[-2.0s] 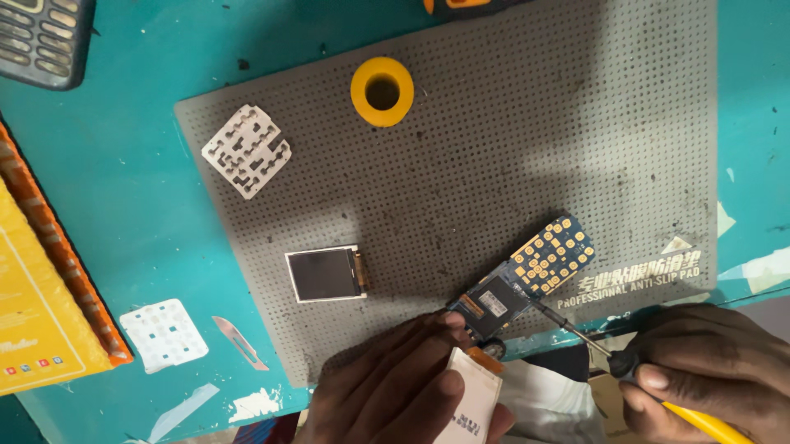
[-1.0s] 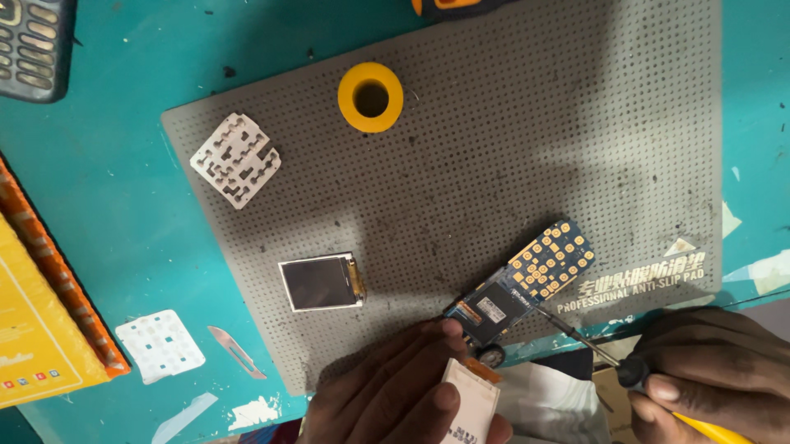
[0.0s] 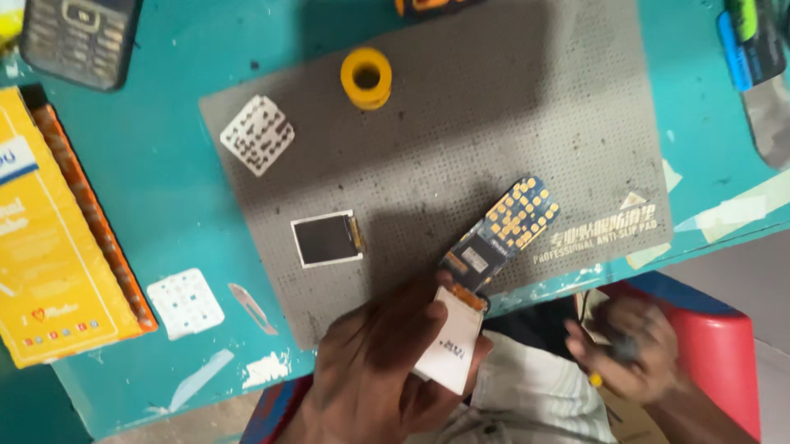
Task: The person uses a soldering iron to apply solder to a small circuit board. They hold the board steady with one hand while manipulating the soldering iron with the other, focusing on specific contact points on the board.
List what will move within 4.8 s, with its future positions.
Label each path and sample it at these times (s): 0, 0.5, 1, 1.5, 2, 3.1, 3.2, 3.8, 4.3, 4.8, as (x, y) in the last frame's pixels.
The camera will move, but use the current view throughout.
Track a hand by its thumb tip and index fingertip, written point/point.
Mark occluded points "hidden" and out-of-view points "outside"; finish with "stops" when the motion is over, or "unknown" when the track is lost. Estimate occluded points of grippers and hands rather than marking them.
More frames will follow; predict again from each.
yellow-handled soldering iron: (623, 350) (713, 367) (644, 302) (590, 320) (588, 319) (584, 319) (585, 320) (589, 325) (587, 324) (591, 318)
white-backed LCD with orange ribbon: (451, 338) (456, 327) (454, 328) (455, 308) stops
left hand: (486, 352)/(433, 305) (479, 343)/(428, 304) (479, 345)/(428, 309) (473, 329)/(427, 277) (450, 323)/(433, 286) (449, 321)/(433, 282) (451, 324)/(432, 281) (456, 318)/(430, 273) (458, 316)/(434, 275) (468, 327)/(432, 281)
right hand: (577, 335)/(573, 337) (663, 378)/(640, 351) (641, 338)/(665, 298) (590, 352)/(593, 323) (588, 352)/(590, 324) (584, 352)/(585, 323) (586, 354)/(587, 327) (609, 370)/(595, 334) (599, 366)/(587, 332) (612, 368)/(602, 329)

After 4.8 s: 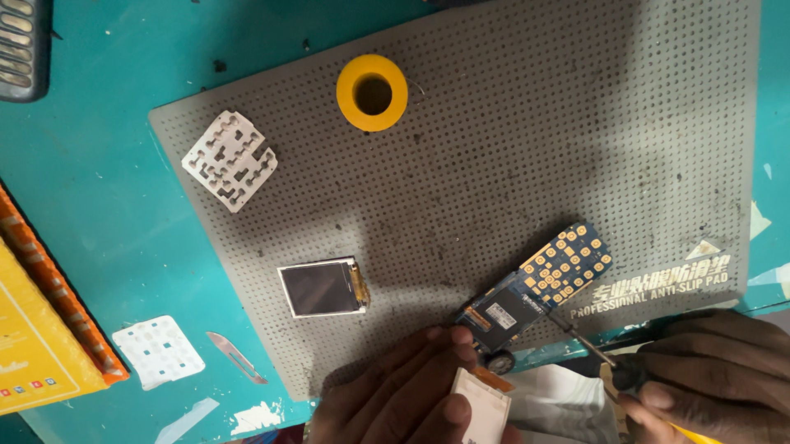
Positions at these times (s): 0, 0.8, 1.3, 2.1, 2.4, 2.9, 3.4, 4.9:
left hand: (492, 417)/(452, 380) (485, 404)/(452, 375) (472, 403)/(451, 378) (476, 403)/(450, 372) (475, 397)/(451, 382) (494, 409)/(452, 373) (484, 399)/(454, 371) (491, 420)/(448, 384)
right hand: (648, 429)/(646, 400) (639, 421)/(631, 393) (654, 432)/(648, 401) (653, 433)/(650, 404) (635, 420)/(650, 401) (646, 423)/(644, 400) (629, 412)/(658, 394) (635, 417)/(644, 400)

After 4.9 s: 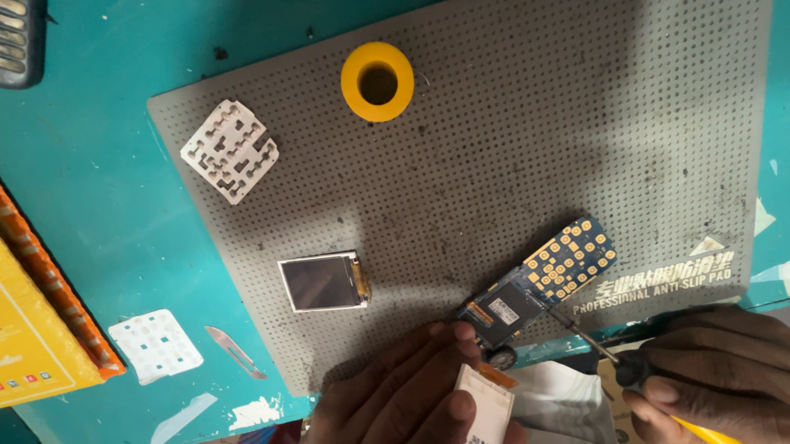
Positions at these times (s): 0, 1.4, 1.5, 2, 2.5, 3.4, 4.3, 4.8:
yellow-handled soldering iron: (632, 370) (633, 368) (632, 368) (636, 369) (635, 367) (635, 366) (638, 367) (652, 370)
left hand: (494, 416)/(452, 380) (486, 396)/(454, 376) (488, 399)/(453, 376) (494, 405)/(453, 378) (483, 404)/(454, 377) (477, 405)/(456, 377) (486, 413)/(455, 377) (504, 429)/(448, 389)
right hand: (635, 414)/(645, 396) (631, 406)/(654, 387) (630, 408)/(647, 388) (628, 400)/(658, 391) (631, 401)/(656, 386) (631, 406)/(656, 387) (634, 405)/(658, 391) (642, 403)/(669, 386)

